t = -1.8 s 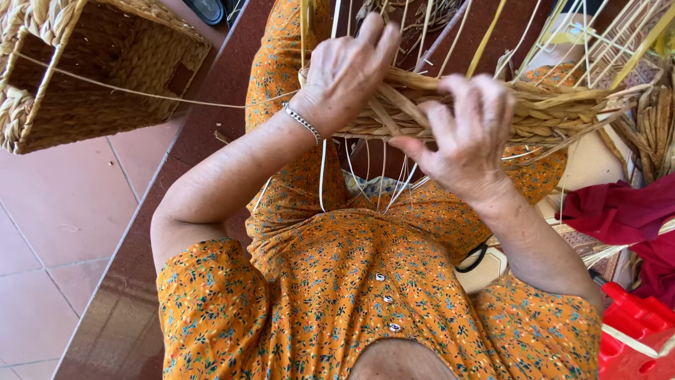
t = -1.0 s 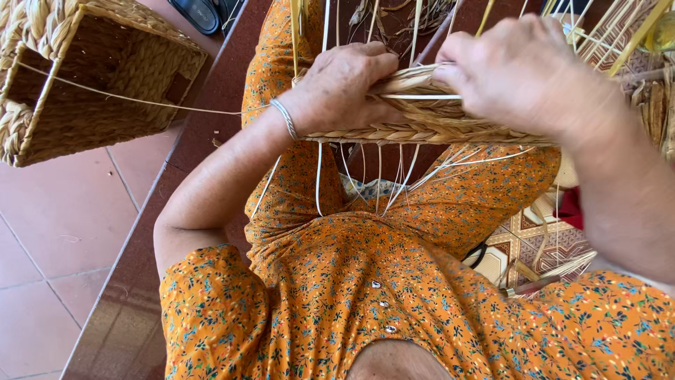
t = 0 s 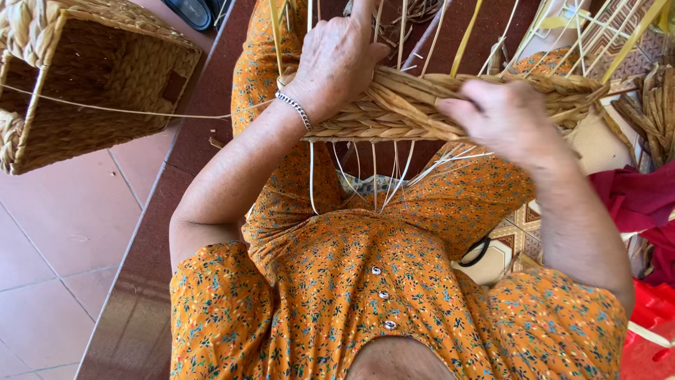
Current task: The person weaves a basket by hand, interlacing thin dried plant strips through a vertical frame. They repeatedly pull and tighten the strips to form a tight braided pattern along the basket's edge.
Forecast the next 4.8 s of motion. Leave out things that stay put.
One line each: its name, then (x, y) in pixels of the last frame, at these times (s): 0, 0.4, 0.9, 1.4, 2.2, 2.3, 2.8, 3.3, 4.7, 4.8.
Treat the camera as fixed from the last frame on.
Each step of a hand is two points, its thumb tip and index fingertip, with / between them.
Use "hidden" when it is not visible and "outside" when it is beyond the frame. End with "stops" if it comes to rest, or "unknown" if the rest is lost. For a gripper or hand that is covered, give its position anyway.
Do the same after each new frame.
partly woven basket with upright frame: (432, 103) (432, 104) (434, 104) (434, 106) (431, 110) (435, 115) (479, 110) (473, 108) (438, 91) (437, 90)
wide dried plant strip: hidden hidden hidden hidden hidden hidden hidden (653, 152) (525, 82) (524, 81)
left hand: (381, 46)/(372, 4) (370, 51)/(374, 44) (383, 63)/(401, 48) (408, 102)/(400, 81) (397, 56)/(390, 45) (401, 49)/(399, 19) (407, 49)/(408, 27) (391, 61)/(397, 49) (394, 45)/outside (392, 47)/outside
right hand: (444, 106)/(466, 114) (568, 131)/(610, 100) (446, 102)/(455, 93) (465, 66)/(472, 58) (431, 86)/(452, 87) (464, 110)/(479, 115) (597, 172)/(603, 182) (661, 108)/(662, 105) (420, 112)/(449, 82) (426, 108)/(444, 84)

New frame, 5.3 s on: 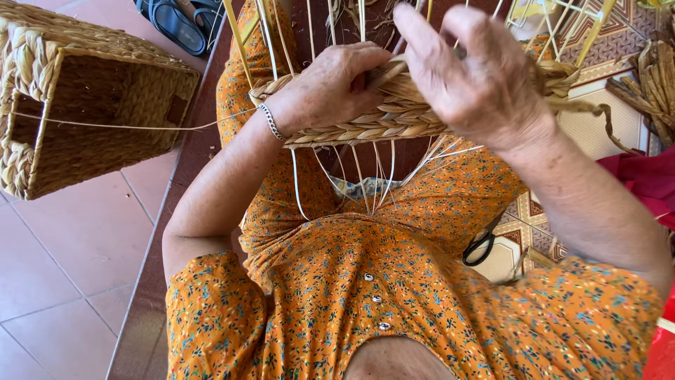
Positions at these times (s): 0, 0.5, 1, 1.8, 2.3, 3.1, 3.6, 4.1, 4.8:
partly woven basket with upright frame: (411, 102) (414, 103) (416, 106) (411, 105) (415, 102) (414, 100) (427, 103) (424, 98) (417, 99)
wide dried plant strip: (548, 102) (471, 130) (448, 125) (439, 132) (448, 134) (475, 131) (499, 97) (446, 6) outside
left hand: (379, 97)/(389, 69) (394, 81)/(402, 53) (389, 82)/(382, 73) (396, 48)/(390, 19) (396, 56)/(410, 41) (396, 98)/(407, 74) (410, 87)/(413, 66) (399, 59)/(403, 23) (410, 65)/(404, 59)
right hand: (428, 60)/(436, 50) (437, 60)/(450, 66) (448, 62)/(454, 36) (457, 103)/(472, 110) (438, 136)/(452, 121) (457, 123)/(466, 111) (522, 97)/(516, 82) unknown

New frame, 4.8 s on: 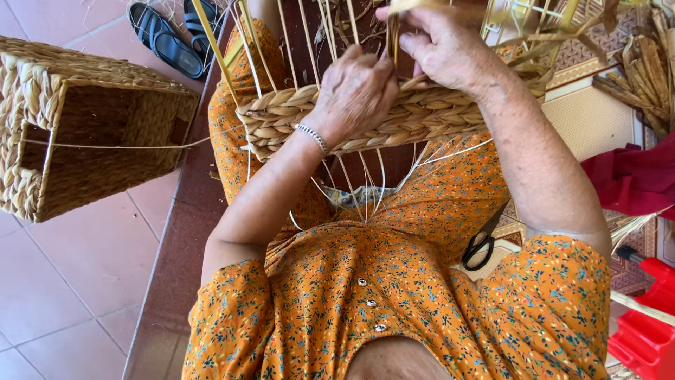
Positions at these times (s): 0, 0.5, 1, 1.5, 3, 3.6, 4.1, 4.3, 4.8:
partly woven basket with upright frame: (392, 111) (387, 113) (374, 114) stops
wide dried plant strip: (422, 8) (427, 22) (469, 52) (466, 100) (496, 126) (513, 112) (505, 102) (507, 100) hidden
left hand: (386, 80)/(381, 76) (334, 76)/(341, 62) (227, 82)/(247, 91) (228, 81)/(240, 97) (226, 62)/(232, 78) (301, 70)/(303, 62) (402, 71)/(402, 70) (376, 103)/(405, 71) (391, 95)/(409, 82)
right hand: (404, 41)/(386, 18) (427, 39)/(418, 30) (462, 36)/(448, 48) (484, 94)/(462, 110) (631, 151)/(614, 148) (625, 138)/(587, 146) (425, 130)/(438, 125) (440, 117)/(447, 112) (452, 79)/(456, 80)

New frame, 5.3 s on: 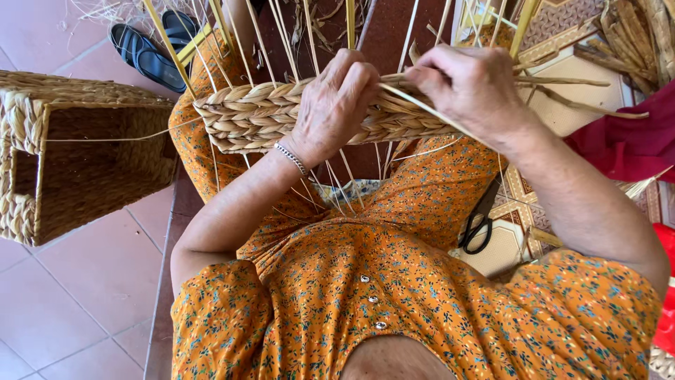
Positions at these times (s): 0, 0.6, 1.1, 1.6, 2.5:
partly woven basket with upright frame: (356, 111) (374, 102) (395, 104) (389, 98) (377, 93)
left hand: (375, 83)/(372, 72) (372, 58)/(372, 27) (381, 63)/(383, 48) (374, 70)/(373, 60) (369, 85)/(372, 81)
right hand: (412, 79)/(423, 75) (440, 110)/(456, 110) (600, 83)/(595, 83) (619, 34)/(612, 33) (397, 76)/(419, 75)

